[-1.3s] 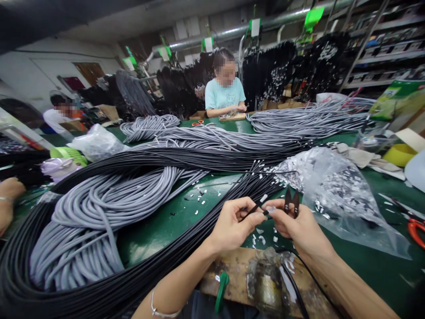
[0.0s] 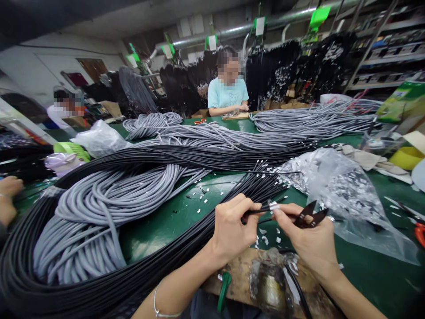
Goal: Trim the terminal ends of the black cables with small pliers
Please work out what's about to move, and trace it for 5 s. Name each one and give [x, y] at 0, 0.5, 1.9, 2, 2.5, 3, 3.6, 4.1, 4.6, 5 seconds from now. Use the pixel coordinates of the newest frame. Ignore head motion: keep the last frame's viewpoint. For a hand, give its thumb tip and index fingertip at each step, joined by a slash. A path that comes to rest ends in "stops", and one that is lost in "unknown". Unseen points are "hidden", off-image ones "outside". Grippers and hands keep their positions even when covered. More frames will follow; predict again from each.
small black snip pliers: [308, 218] [301, 217] [293, 232] [297, 236] [282, 211] [291, 215] [302, 215] [298, 211] [299, 212] [294, 219]
black cable: [256, 212] [257, 214] [253, 211] [248, 207] [248, 206] [247, 205] [250, 209] stops
left hand: [253, 212]/[260, 213] [252, 213]/[262, 214] [260, 210]/[262, 215] [261, 207]/[261, 216] [261, 203]/[256, 218] [259, 206]/[254, 213] [264, 211]/[258, 219] [265, 210]/[260, 192] [262, 209]/[263, 206] [263, 209]/[265, 211]
right hand: [275, 210]/[272, 211] [276, 210]/[271, 213] [278, 217]/[270, 216] [279, 218]/[273, 216] [272, 208]/[278, 200] [278, 209]/[276, 203] [273, 209]/[269, 201] [274, 206]/[274, 212] [277, 206]/[273, 195] [273, 209]/[270, 210]

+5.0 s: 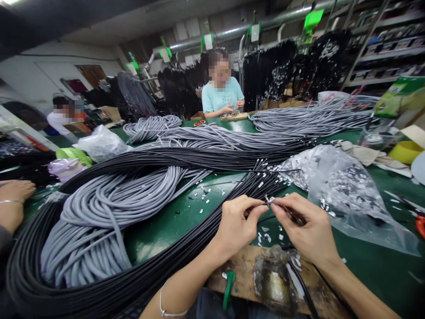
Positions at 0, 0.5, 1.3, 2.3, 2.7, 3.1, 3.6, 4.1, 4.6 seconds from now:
small black snip pliers: [295, 215] [292, 214] [295, 211] [288, 215] [293, 212] [293, 210] [292, 200] [304, 210] [300, 212]
black cable: [252, 208] [252, 210] [254, 211] [248, 206] [248, 206] [257, 216] [259, 217] [259, 215] [254, 207]
left hand: [264, 207]/[267, 209] [271, 205]/[273, 200] [271, 209]/[268, 209] [262, 204]/[261, 203] [257, 201]/[263, 207] [265, 217]/[266, 221] [281, 225]/[269, 223] [271, 216]/[269, 217] [265, 206]/[269, 211]
right hand: [274, 207]/[271, 208] [272, 207]/[269, 212] [274, 204]/[271, 208] [271, 207]/[265, 201] [274, 207]/[271, 202] [272, 209]/[275, 214] [277, 212]/[279, 218] [281, 205]/[281, 212] [277, 207]/[272, 205]

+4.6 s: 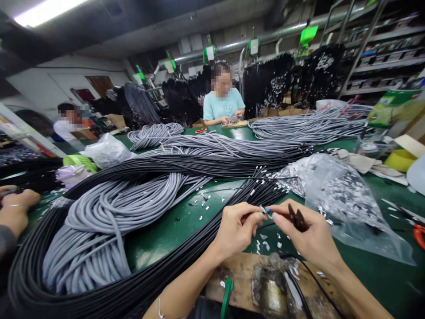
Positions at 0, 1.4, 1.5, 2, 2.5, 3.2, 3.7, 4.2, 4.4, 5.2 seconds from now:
small black snip pliers: [297, 220] [274, 217] [273, 217] [273, 217] [290, 224] [286, 227] [294, 225] [276, 217] [274, 218] [276, 221]
left hand: [263, 213]/[267, 219] [261, 210]/[254, 229] [261, 210]/[254, 228] [263, 210]/[258, 229] [264, 208]/[265, 216] [263, 215]/[264, 220] [257, 207]/[261, 209] [255, 211]/[263, 214] stops
right hand: [275, 214]/[270, 212] [273, 223]/[271, 211] [272, 222]/[272, 210] [271, 221]/[274, 210] [270, 217]/[268, 210] [272, 219]/[268, 216] [279, 219]/[275, 214] [277, 220]/[276, 208] [274, 222]/[274, 209] [274, 222]/[275, 211]

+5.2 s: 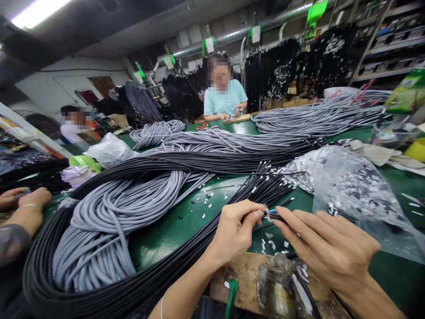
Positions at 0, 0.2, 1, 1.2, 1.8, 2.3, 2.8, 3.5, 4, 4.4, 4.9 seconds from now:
small black snip pliers: [282, 220] [280, 220] [300, 220] [294, 229] [290, 230] [299, 227] [279, 211] [288, 221] [286, 218] [307, 230] [297, 263]
left hand: [262, 211]/[270, 216] [261, 211]/[270, 215] [266, 213]/[271, 211] [266, 216]/[272, 209] [264, 214]/[267, 212] [271, 224]/[270, 226] [265, 215]/[262, 221] [267, 214]/[261, 221] [269, 216]/[260, 222] [261, 216]/[263, 223] [260, 215]/[264, 219]
right hand: [280, 221]/[281, 210] [279, 222]/[280, 212] [282, 217]/[280, 209] [277, 220]/[273, 218] [283, 219]/[276, 203] [280, 215]/[277, 219] [277, 214]/[278, 203] [278, 212]/[278, 206] [277, 214]/[278, 207] [280, 214]/[274, 213] [289, 234]/[279, 222]

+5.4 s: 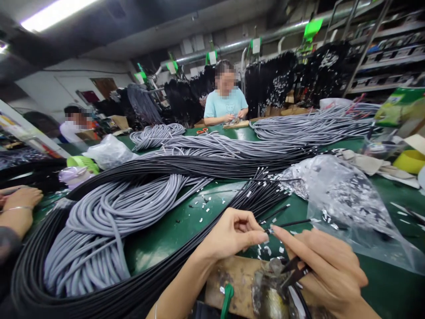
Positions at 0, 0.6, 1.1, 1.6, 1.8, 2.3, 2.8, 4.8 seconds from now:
small black snip pliers: [294, 272] [278, 224] [272, 225] [272, 224] [272, 224] [275, 223] [296, 234] hidden
black cable: [255, 231] [247, 224] [247, 226] [246, 224] [246, 223] [248, 223] [252, 222] [263, 221]
left hand: [274, 239]/[261, 239] [261, 223]/[251, 231] [259, 224]/[253, 232] [257, 222]/[253, 231] [256, 222]/[253, 230] [257, 221]/[252, 230] [264, 220]/[262, 238] [276, 225]/[277, 211]
right hand: [295, 243]/[279, 226] [277, 226]/[277, 213] [276, 231]/[274, 219] [282, 235]/[273, 228] [286, 237]/[274, 226] [279, 226]/[276, 219] [274, 224]/[266, 216] unknown

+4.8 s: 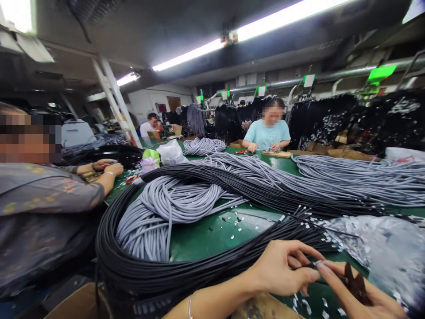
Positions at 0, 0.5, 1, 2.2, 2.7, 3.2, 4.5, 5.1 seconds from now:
small black snip pliers: hidden hidden [355, 278] [348, 302] [347, 300] [349, 293] [348, 285] [361, 288]
black cable: [305, 264] [309, 268] [302, 256] [293, 258] [292, 261] [293, 256] [297, 264] [293, 261]
left hand: [324, 276]/[326, 260] [319, 271]/[326, 264] [319, 266]/[323, 261] [295, 265]/[314, 287] [297, 266]/[297, 290] [311, 265]/[302, 264] [310, 269]/[310, 281] [307, 265]/[306, 277]

